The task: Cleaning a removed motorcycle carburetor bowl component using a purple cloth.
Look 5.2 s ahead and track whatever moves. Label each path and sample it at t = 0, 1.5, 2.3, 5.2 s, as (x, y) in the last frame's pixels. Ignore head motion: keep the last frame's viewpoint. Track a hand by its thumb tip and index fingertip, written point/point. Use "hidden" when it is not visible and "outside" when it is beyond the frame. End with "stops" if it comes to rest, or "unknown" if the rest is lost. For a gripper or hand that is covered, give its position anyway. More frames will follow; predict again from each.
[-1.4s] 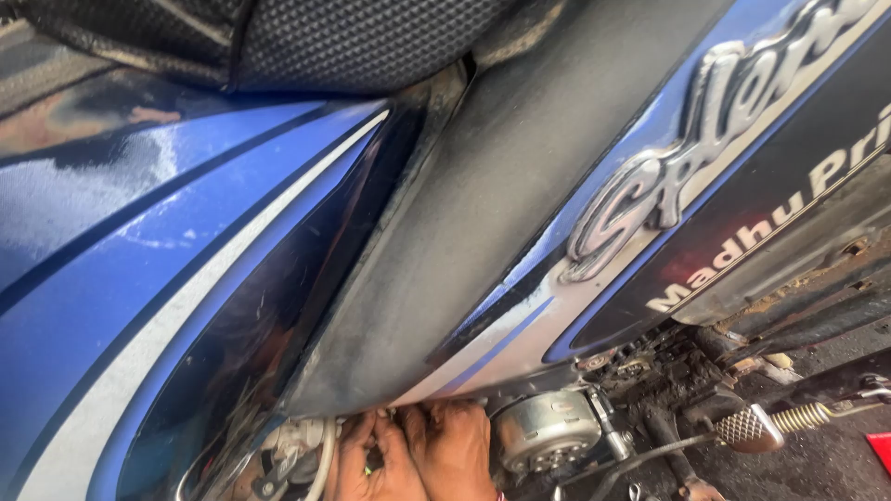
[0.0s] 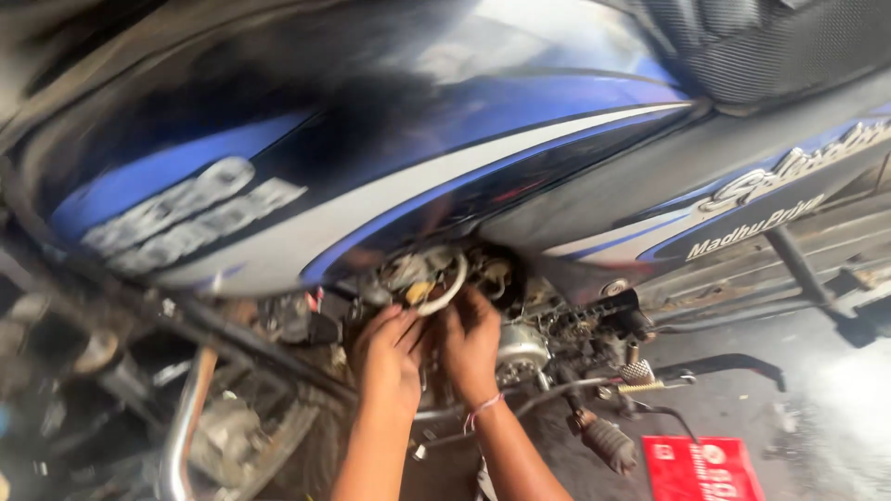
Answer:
left hand: (397, 317)/(399, 304) (392, 255)/(382, 253) (382, 296)/(375, 278) outside
right hand: (447, 303)/(449, 287) (589, 472)/(587, 447) (578, 478)/(577, 448) (637, 439)/(666, 429)

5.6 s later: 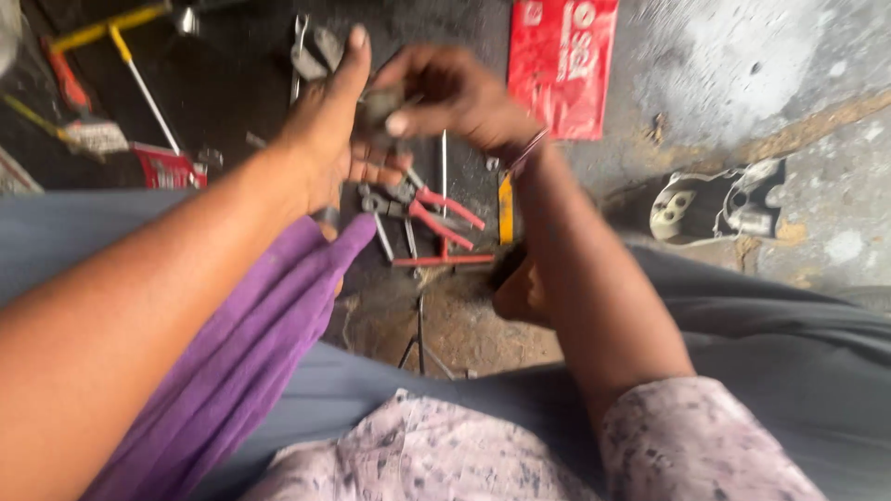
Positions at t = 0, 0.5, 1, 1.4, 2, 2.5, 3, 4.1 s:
round metal carburetor bowl: (379, 114) (362, 101) (356, 48) (357, 107) (374, 109) (397, 96) (409, 89) (399, 111)
small green-handled screwdriver: (534, 152) (518, 123) (505, 102) (578, 109) (527, 68) hidden hidden hidden
left hand: (355, 37)/(401, 100) outside/(373, 93) outside/(367, 23) outside/(373, 67) (332, 3)/(383, 79) outside/(395, 64) outside/(404, 50) outside/(393, 33)
right hand: (395, 127)/(386, 91) (506, 151)/(500, 142) (504, 110)/(516, 100) (546, 160)/(550, 112) (467, 151)/(467, 114) (454, 189)/(452, 173) (472, 178)/(461, 131) (465, 175)/(467, 174)

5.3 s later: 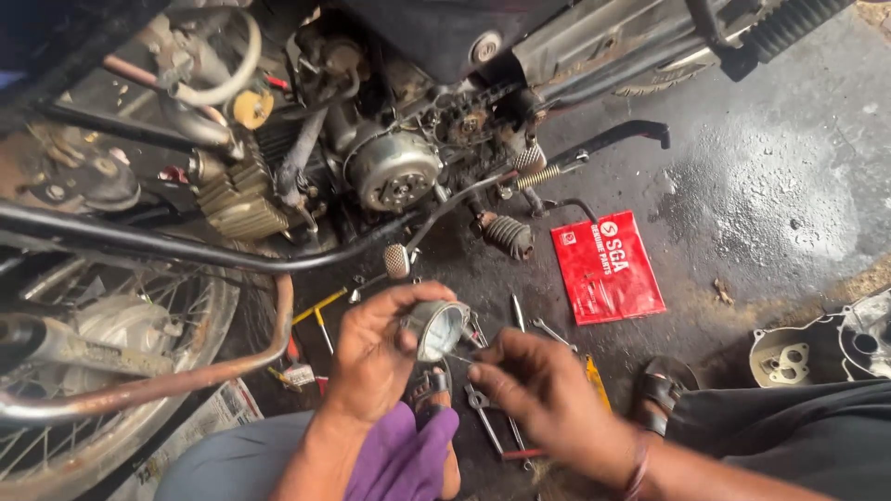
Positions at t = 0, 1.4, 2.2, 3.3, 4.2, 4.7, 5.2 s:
round metal carburetor bowl: (437, 330) (429, 323) (441, 339) (419, 329) (429, 333) (428, 330) (389, 305)
small green-handled screwdriver: (476, 362) hidden (475, 328) (476, 356) (470, 374) (466, 362) (480, 367)
left hand: (409, 337)/(437, 290) (411, 334)/(424, 287) (415, 306)/(445, 297) (390, 290)/(429, 301) (394, 282)/(429, 295) (395, 288)/(436, 302) (352, 269)/(388, 276)
right hand: (476, 380)/(483, 379) (508, 376)/(491, 325) (502, 352)/(466, 317) (484, 373)/(491, 366) (475, 390)/(489, 392) (467, 370)/(476, 373) (492, 363)/(485, 370)

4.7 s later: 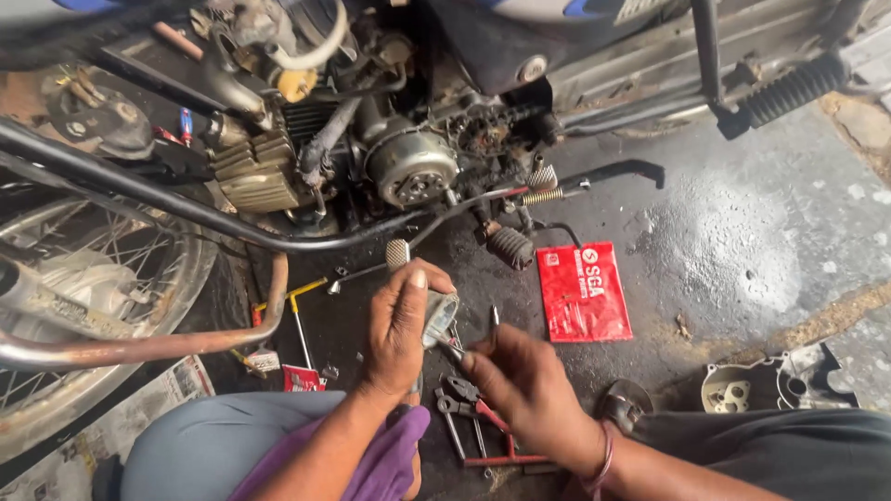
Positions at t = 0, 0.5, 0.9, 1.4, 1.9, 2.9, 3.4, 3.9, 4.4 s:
round metal carburetor bowl: (439, 319) (397, 293) (363, 287) (365, 276) (368, 279) (407, 277) (413, 285) (431, 287) (416, 322)
small green-handled screwdriver: (466, 356) (481, 360) (527, 275) (564, 239) (581, 240) (569, 230) (578, 238) (585, 264) (539, 314)
left hand: (414, 275)/(446, 294) (367, 254)/(400, 265) (326, 244)/(345, 245) (331, 233)/(360, 244) (337, 234)/(366, 253) (375, 239)/(392, 249) (388, 249)/(408, 257) (397, 263)/(422, 252) (380, 276)/(433, 293)
right hand: (467, 363)/(474, 368) (494, 357)/(485, 365) (537, 290)/(535, 277) (570, 239)/(568, 242) (592, 229)/(591, 236) (560, 234)/(561, 225) (578, 237)/(572, 234) (594, 265)/(585, 260) (549, 334)/(546, 312)

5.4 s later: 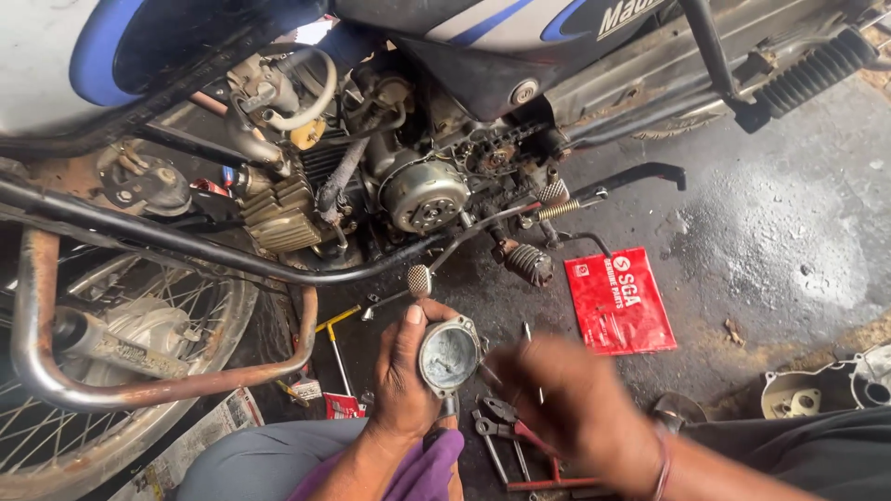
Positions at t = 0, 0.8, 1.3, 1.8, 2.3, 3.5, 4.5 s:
small green-handled screwdriver: (501, 381) (492, 362) (490, 361) (492, 361) (491, 366) hidden hidden
left hand: (407, 309)/(452, 324) (402, 315)/(449, 324) (400, 313)/(440, 315) (404, 310)/(450, 320) (416, 309)/(458, 319) (414, 306)/(447, 311) (417, 298)/(433, 294)
right hand: (506, 377)/(496, 350) (501, 378)/(500, 364) (503, 387)/(504, 358) (496, 391)/(494, 370) (517, 389)/(509, 375) (497, 395)/(499, 377) (525, 389)/(494, 353)

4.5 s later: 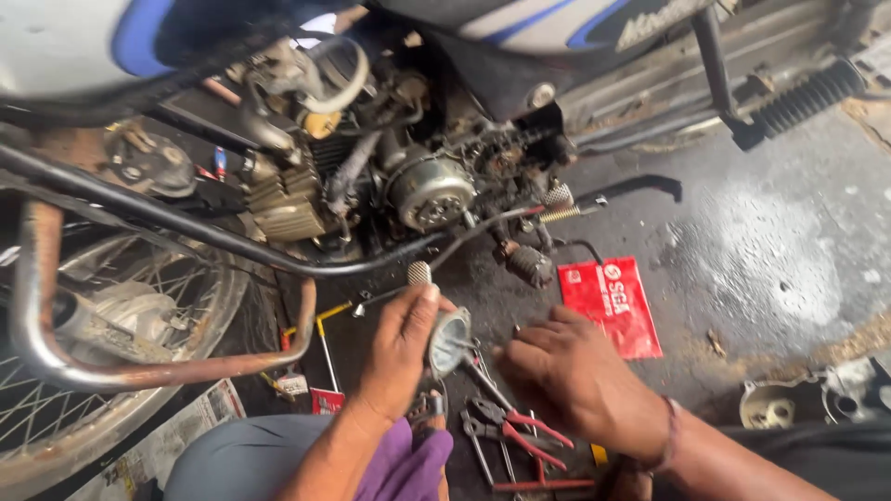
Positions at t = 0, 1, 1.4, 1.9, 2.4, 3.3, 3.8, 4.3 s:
round metal carburetor bowl: (448, 344) (446, 341) (453, 339) (448, 332) (456, 328) (445, 326) (448, 326) (458, 328)
small green-handled screwdriver: hidden (523, 346) (508, 345) (499, 342) (508, 333) (501, 328) (502, 330) (491, 367)
left hand: (421, 292)/(435, 289) (418, 364)/(456, 302) (421, 365)/(463, 302) (427, 360)/(455, 296) (444, 358)/(446, 294) (436, 344)/(445, 304) (437, 336)/(450, 298) (451, 340)/(453, 293)
right hand: (527, 385)/(499, 348) (526, 372)/(528, 355) (513, 368)/(521, 358) (507, 374)/(505, 353) (520, 376)/(519, 356) (521, 380)/(503, 350) (503, 347)/(509, 330) (492, 382)/(496, 363)

